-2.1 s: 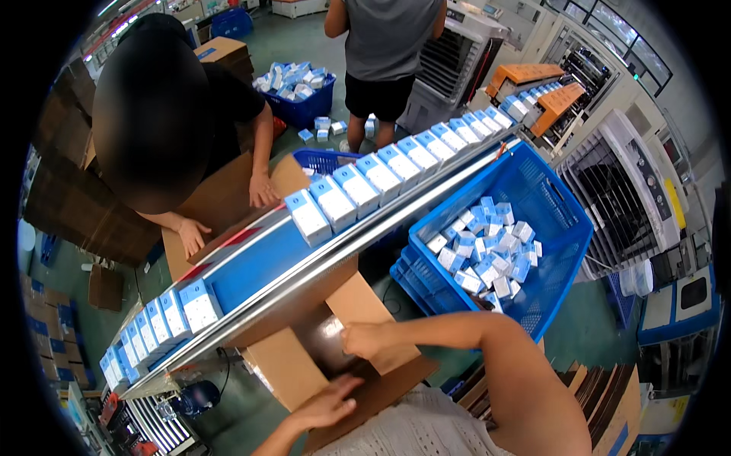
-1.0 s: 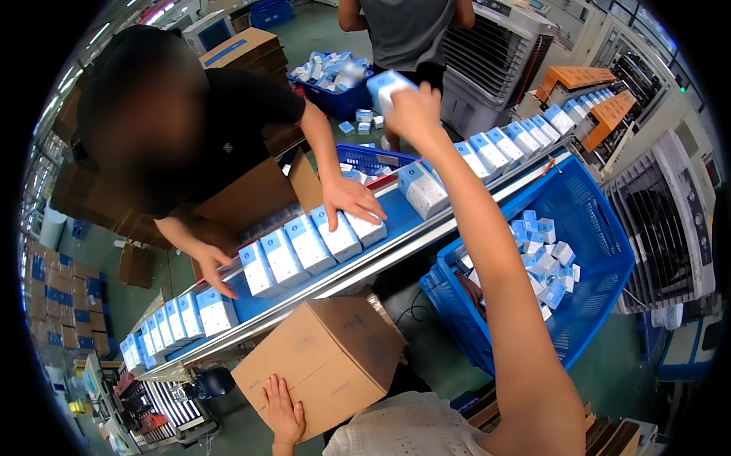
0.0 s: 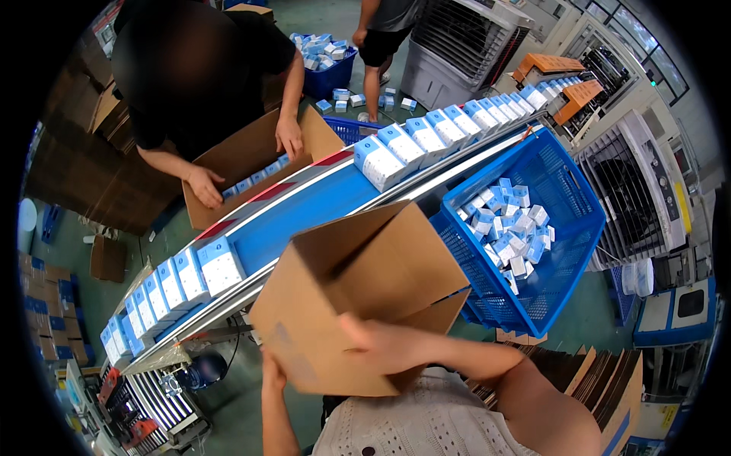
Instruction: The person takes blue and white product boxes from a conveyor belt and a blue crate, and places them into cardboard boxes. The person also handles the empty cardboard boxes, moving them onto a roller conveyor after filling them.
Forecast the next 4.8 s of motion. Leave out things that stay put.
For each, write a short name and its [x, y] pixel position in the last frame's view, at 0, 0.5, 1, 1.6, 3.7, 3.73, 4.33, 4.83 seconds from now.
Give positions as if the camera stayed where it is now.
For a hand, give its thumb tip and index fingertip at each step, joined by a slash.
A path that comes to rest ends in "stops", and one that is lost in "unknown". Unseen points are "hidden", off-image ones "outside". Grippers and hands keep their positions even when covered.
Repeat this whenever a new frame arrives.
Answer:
brown cardboard box: [354, 299] [343, 301] [348, 308] [356, 280] stops
row of blue and white product boxes: [420, 141] [420, 141] [420, 141] [349, 176] [357, 320] stops
left hand: [262, 346]/[277, 339] [271, 337]/[272, 335] [287, 344]/[279, 353] [293, 209]/[271, 219] [374, 308]/[370, 299] [374, 307]/[370, 299] [358, 304]/[359, 299] [343, 319]/[336, 321]
right hand: [347, 354]/[347, 335] [395, 281]/[402, 264] [391, 273]/[394, 271] [378, 170]/[392, 167] [403, 327]/[400, 327] [403, 327]/[400, 327] [403, 329]/[398, 326] [385, 305]/[381, 303]

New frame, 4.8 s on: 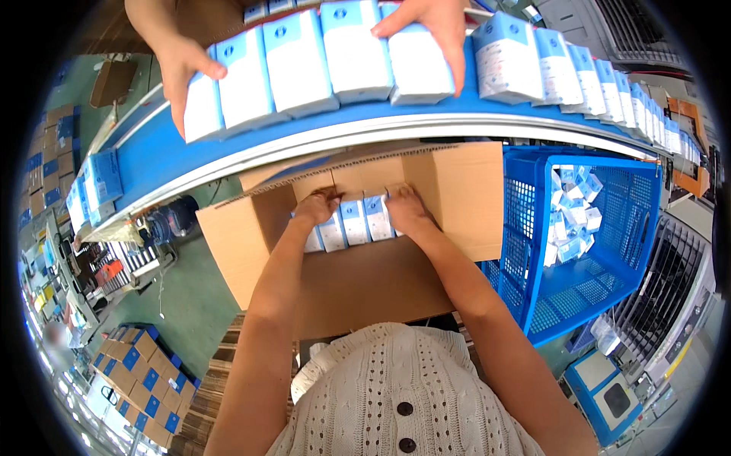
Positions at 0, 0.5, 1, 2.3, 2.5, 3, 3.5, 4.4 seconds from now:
brown cardboard box: [356, 242] [356, 242] [356, 242] [356, 242] [356, 242] [356, 242] [356, 242] [324, 214]
row of blue and white product boxes: [583, 78] [583, 78] [492, 61] [343, 223] [346, 213] [347, 182] stops
left hand: [337, 206]/[330, 203] [335, 206]/[341, 194] [325, 55]/[309, 45] [268, 236]/[225, 198] [299, 216]/[270, 192] [318, 203]/[309, 197] [263, 224]/[269, 211] [84, 205]/[76, 201]
right hand: [393, 212]/[389, 205] [457, 172]/[456, 169] [550, 45]/[555, 51] [441, 190]/[473, 161] [395, 206]/[418, 191] [386, 193]/[386, 188] [396, 206]/[394, 203] [428, 238]/[438, 233]

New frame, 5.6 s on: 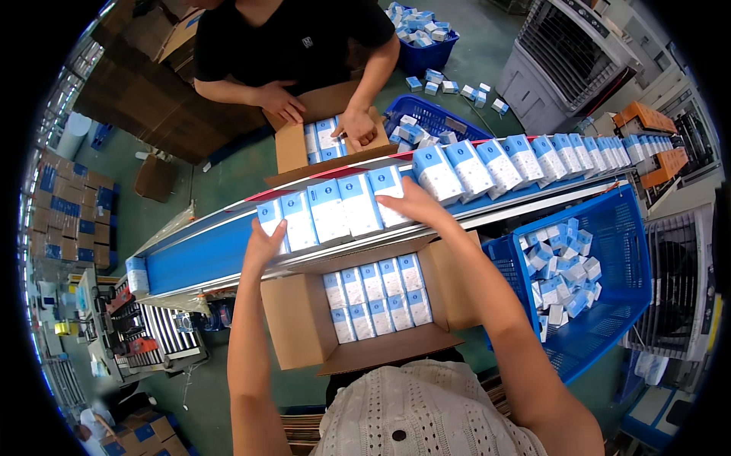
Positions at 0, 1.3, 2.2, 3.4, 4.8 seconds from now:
row of blue and white product boxes: [330, 211] [425, 315] stops
row of blue and white product boxes: [497, 166] [497, 166] [410, 193] [402, 242] [415, 277]
row of blue and white product boxes: hidden hidden [548, 161] [548, 161] [390, 189]
left hand: [283, 222]/[265, 220] [376, 286]/[385, 273] [343, 195]/[305, 193] [322, 291]/[270, 274] [346, 183]/[313, 182]
right hand: [382, 200]/[398, 188] [480, 240]/[483, 242] [434, 173]/[440, 163] [457, 249]/[475, 219] [450, 163]/[461, 162]

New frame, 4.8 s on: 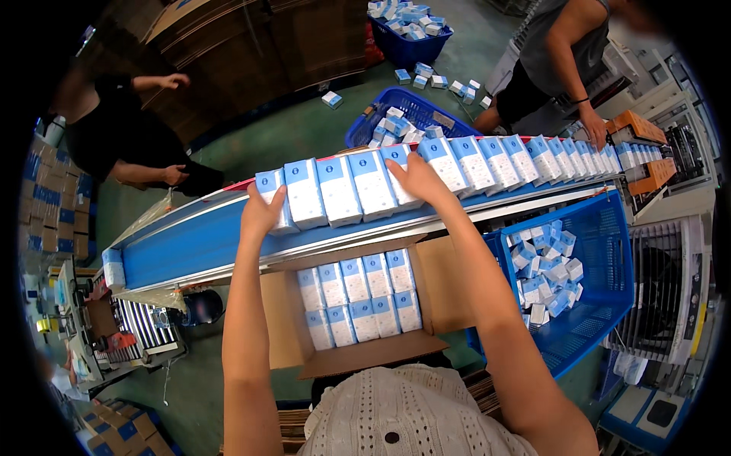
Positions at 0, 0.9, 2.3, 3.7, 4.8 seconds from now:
brown cardboard box: [360, 306] [360, 306] [360, 306] [408, 306] [429, 316]
row of blue and white product boxes: [339, 189] [359, 329] [359, 329] [359, 329] hidden
row of blue and white product boxes: [498, 163] [498, 163] [363, 283] [389, 278] hidden
left hand: [284, 188]/[257, 186] [302, 273]/[301, 269] [317, 306]/[297, 285] [368, 315]/[364, 294] [368, 348]/[352, 337]
right hand: [388, 165]/[404, 162] [496, 214]/[497, 220] [408, 293]/[422, 281] [498, 276]/[503, 283] [478, 297]/[480, 296]

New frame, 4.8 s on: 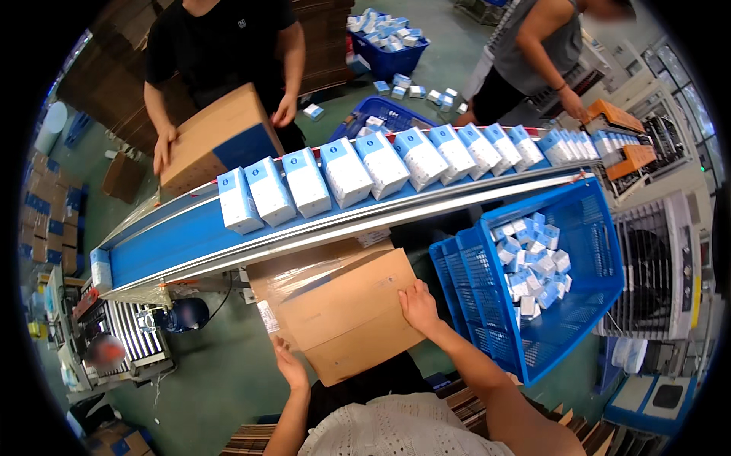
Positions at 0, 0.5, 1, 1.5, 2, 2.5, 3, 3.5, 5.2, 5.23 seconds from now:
brown cardboard box: [348, 316] [325, 341] [249, 390] [139, 361] [106, 328] [102, 325] hidden hidden hidden hidden
left hand: [287, 344]/[279, 334] [249, 342]/[245, 339] [205, 391]/[219, 386] [104, 351]/[106, 357] [109, 330]/[100, 329] [115, 329]/[111, 324] [166, 378]/[170, 370] [221, 367]/[226, 359] [381, 361]/[394, 352] [392, 372]/[411, 361]
right hand: [397, 295]/[404, 295] [394, 277]/[395, 283] [262, 347]/[262, 355] [178, 345]/[175, 347] [119, 318]/[127, 312] [109, 336]/[114, 338] outside outside unknown

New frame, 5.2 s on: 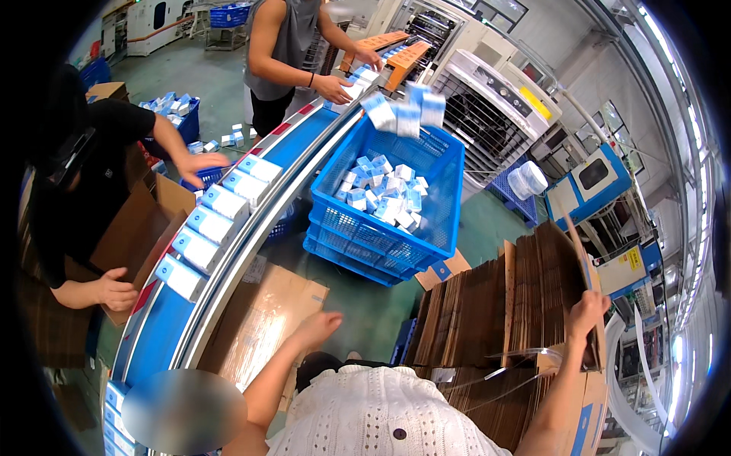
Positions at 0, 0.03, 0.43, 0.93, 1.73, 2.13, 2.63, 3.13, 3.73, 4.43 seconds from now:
brown cardboard box: [580, 285] [579, 280] [498, 201] [336, 242] [250, 293] [291, 299] [301, 295] [264, 354] [282, 279] [283, 319]
left hand: [342, 320]/[343, 312] [353, 313]/[355, 301] [512, 195]/[501, 164] [134, 343]/[132, 324] [259, 365]/[256, 353] [318, 376]/[317, 372] [320, 322]/[308, 323] [243, 420]/[220, 418] [245, 376]/[244, 375] [245, 395]/[252, 400]
right hand: [586, 299]/[583, 300] [591, 292]/[589, 295] [550, 233]/[582, 206] [392, 197]/[397, 182] [262, 222]/[265, 212] [331, 274]/[326, 264] [258, 266]/[259, 257] [285, 252]/[292, 253] [308, 349]/[300, 340] [314, 273]/[314, 268]

